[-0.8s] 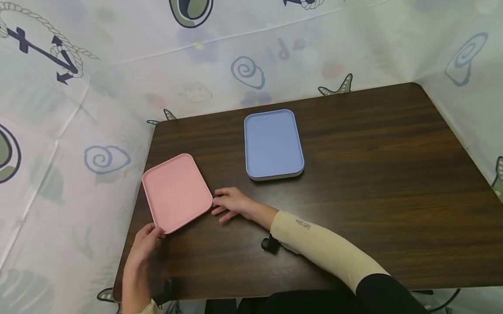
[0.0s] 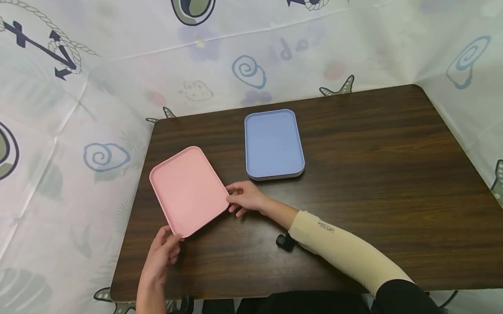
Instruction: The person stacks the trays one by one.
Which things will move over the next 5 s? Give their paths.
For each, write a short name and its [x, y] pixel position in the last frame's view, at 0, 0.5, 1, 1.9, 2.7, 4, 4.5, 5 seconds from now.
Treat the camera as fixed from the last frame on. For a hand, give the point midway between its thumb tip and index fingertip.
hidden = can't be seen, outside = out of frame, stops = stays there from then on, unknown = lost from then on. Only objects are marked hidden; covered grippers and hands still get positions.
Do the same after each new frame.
pink tray: [189, 191] [229, 184] [274, 195] [281, 194] [276, 180] [274, 158] [273, 151] [274, 146]
left hand: [175, 230] [203, 224] [240, 232] [247, 229] [243, 209] [241, 184] [241, 175] [243, 171]
right hand: [220, 195] [260, 202] [301, 220] [307, 220] [302, 203] [297, 177] [297, 170] [298, 164]

